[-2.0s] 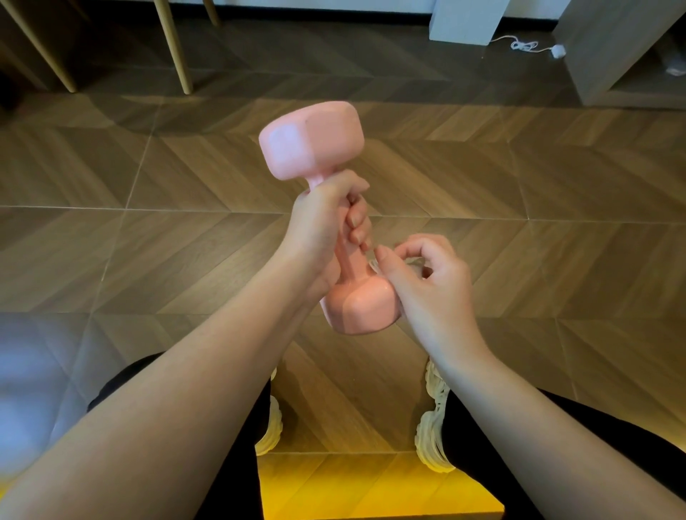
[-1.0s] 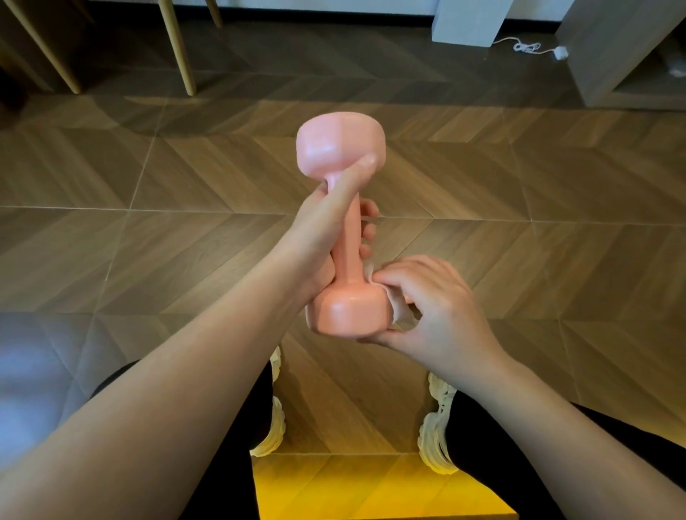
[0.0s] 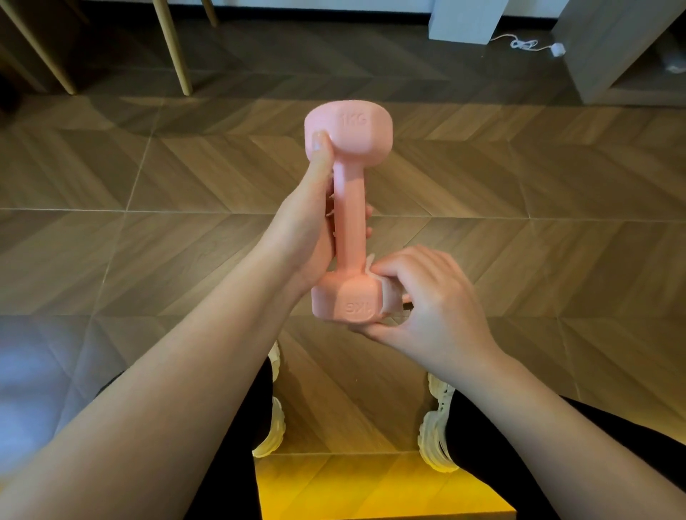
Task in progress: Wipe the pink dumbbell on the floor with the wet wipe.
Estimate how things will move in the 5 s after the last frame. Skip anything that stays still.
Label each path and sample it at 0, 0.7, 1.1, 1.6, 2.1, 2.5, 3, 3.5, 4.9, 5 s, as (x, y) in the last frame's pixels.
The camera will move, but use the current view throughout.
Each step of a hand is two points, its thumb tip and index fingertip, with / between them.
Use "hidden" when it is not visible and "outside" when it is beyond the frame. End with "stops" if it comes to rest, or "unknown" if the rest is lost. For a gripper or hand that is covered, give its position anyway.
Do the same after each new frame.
left hand: (323, 133)/(372, 180) (307, 132)/(373, 193) (335, 139)/(372, 189) (309, 130)/(377, 177) (341, 137)/(382, 190) (328, 133)/(386, 185) (340, 133)/(378, 187) (353, 136)/(378, 188) (350, 129)/(390, 180) (339, 123)/(380, 176)
right hand: (346, 321)/(374, 279) (349, 330)/(366, 278) (353, 328)/(377, 281) (340, 308)/(384, 275) (331, 325)/(366, 284) (342, 331)/(364, 277) (341, 328)/(373, 280) (350, 327)/(382, 281) (348, 315)/(388, 278) (341, 312)/(381, 276)

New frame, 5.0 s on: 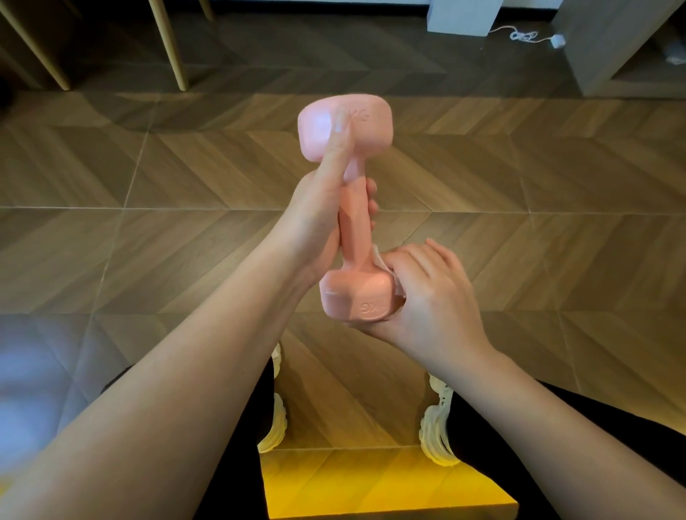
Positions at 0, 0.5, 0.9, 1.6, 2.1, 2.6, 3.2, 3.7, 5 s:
pink dumbbell: (354, 212) (354, 220) (342, 214) (363, 223) (362, 218) (361, 219) (362, 207) (357, 205) (355, 222)
left hand: (339, 116)/(381, 170) (312, 124)/(379, 172) (303, 122)/(362, 163) (364, 128)/(389, 182) (346, 126)/(389, 177) (365, 141)/(380, 188) (329, 126)/(389, 173) (324, 126)/(376, 164) (348, 132)/(383, 184)
right hand: (342, 308)/(383, 272) (360, 318)/(371, 274) (350, 321)/(372, 245) (359, 329)/(381, 295) (356, 326)/(385, 281) (373, 318)/(385, 284) (359, 314)/(380, 270) (350, 313)/(389, 271) (345, 326)/(372, 285)

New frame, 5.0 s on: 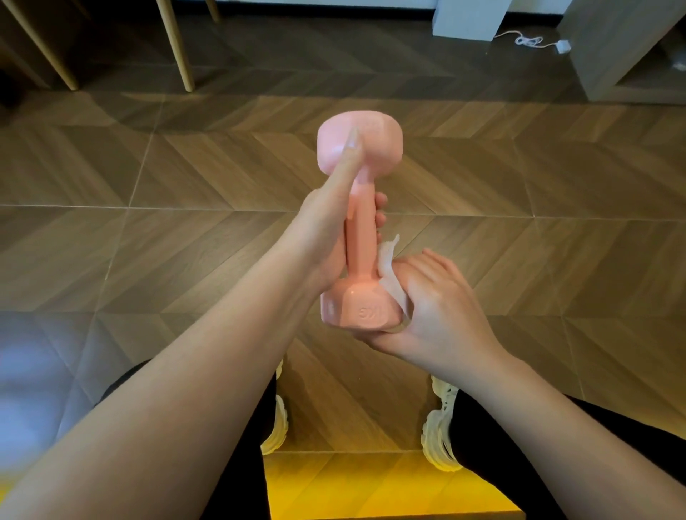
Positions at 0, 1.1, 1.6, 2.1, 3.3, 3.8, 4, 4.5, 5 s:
pink dumbbell: (361, 224) (367, 215) (365, 218) (367, 223) (381, 258) (416, 237) (442, 215) (445, 216) (438, 209)
white wet wipe: (392, 279) (401, 269) (389, 278) (392, 279) (392, 282) (409, 257) (424, 235) (455, 195) (454, 199)
left hand: (356, 134)/(390, 187) (334, 139)/(391, 188) (324, 142)/(399, 189) (328, 136)/(401, 190) (379, 178)/(409, 224) (383, 220)/(393, 253) (408, 236)/(410, 258) (408, 242)/(387, 236) (399, 235)/(390, 239)
right hand: (350, 328)/(378, 288) (355, 321)/(395, 284) (352, 322)/(384, 287) (354, 332)/(380, 291) (376, 310)/(369, 288) (392, 263)/(380, 263) (408, 240)/(395, 240) (482, 176)/(451, 188) (464, 192)/(448, 182)

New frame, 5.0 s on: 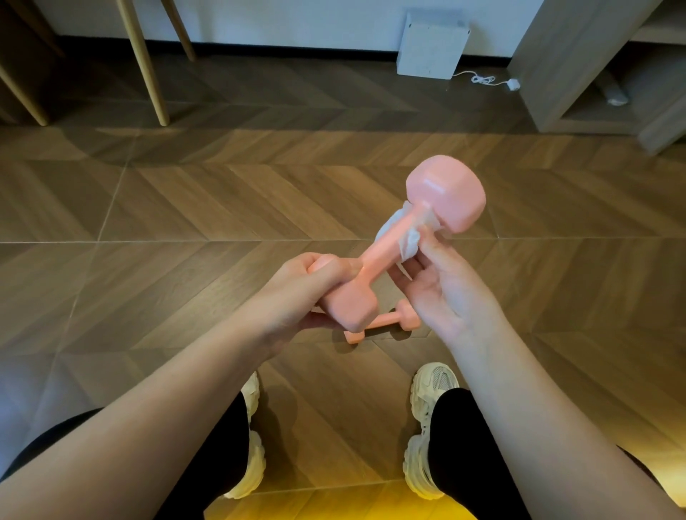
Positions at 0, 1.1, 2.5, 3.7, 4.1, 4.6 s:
pink dumbbell: (394, 242) (420, 229) (436, 231) (417, 219) (418, 218) (422, 231)
white wet wipe: (408, 233) (444, 221) (459, 221) (413, 238) (402, 233) (440, 230)
left hand: (358, 270)/(354, 271) (363, 241)/(365, 251) (389, 291)/(363, 223) (372, 266)/(353, 226) (368, 262)/(355, 233) (378, 274)/(361, 237)
right hand: (416, 227)/(403, 217) (464, 205)/(441, 193) (479, 203)/(450, 201) (404, 251)/(411, 257) (383, 242)/(376, 231) (417, 228)/(406, 224)

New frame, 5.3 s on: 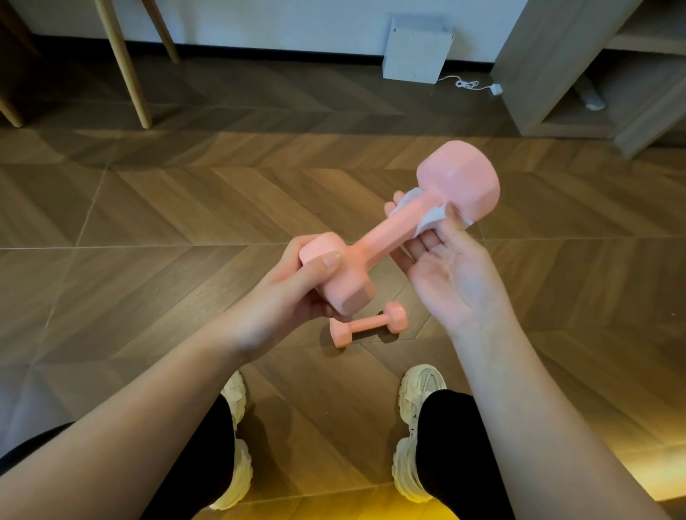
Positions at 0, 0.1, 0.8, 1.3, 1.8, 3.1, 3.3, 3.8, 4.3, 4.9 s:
pink dumbbell: (396, 229) (394, 234) (386, 239) (389, 234) (391, 234) (389, 233) (384, 235) (371, 217) (380, 231) (383, 233)
white wet wipe: (428, 217) (428, 219) (418, 225) (376, 251) (425, 222) (389, 235) (371, 248) (355, 238) (371, 236) (416, 218)
left hand: (340, 259)/(343, 258) (337, 259)/(344, 260) (350, 291)/(325, 242) (331, 254)/(327, 243) (361, 276)/(327, 217) (356, 276)/(328, 240) (350, 278)/(325, 243) (299, 224)/(351, 251) (355, 296)/(319, 237) (321, 240)/(339, 274)
right hand: (435, 211)/(414, 200) (426, 213)/(409, 199) (406, 222)/(401, 212) (355, 250)/(351, 244) (409, 218)/(405, 211) (371, 234)/(366, 231) (348, 247)/(348, 242) (339, 241)/(331, 227) (356, 231)/(351, 231) (405, 203)/(387, 202)

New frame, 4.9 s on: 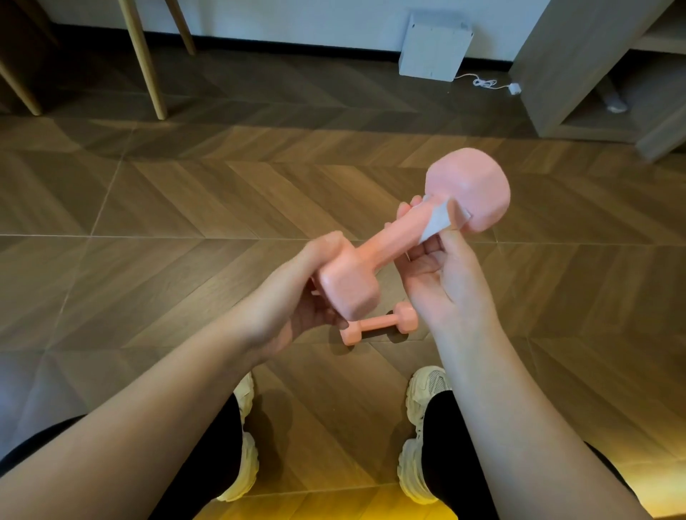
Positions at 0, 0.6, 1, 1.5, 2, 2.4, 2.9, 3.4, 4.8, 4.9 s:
pink dumbbell: (406, 233) (404, 235) (407, 240) (412, 230) (418, 229) (420, 231) (417, 233) (415, 237) (359, 266) (350, 260)
white wet wipe: (439, 219) (436, 224) (395, 244) (404, 234) (407, 231) (412, 234) (420, 233) (426, 235) (378, 245) (372, 244)
left hand: (344, 238)/(359, 273) (367, 308)/(348, 228) (382, 309)/(359, 228) (374, 302)/(349, 221) (368, 298)/(353, 213) (367, 302)/(362, 227) (370, 274)/(348, 206) (348, 233)/(364, 247) (365, 273)/(350, 292) (356, 266)/(349, 284)
right hand: (430, 203)/(410, 202) (431, 208)/(415, 209) (386, 235)/(368, 237) (396, 223)/(378, 224) (398, 223)/(386, 221) (404, 225)/(390, 222) (408, 226)/(397, 225) (415, 224)/(406, 224) (366, 247)/(368, 247) (362, 244)/(363, 246)

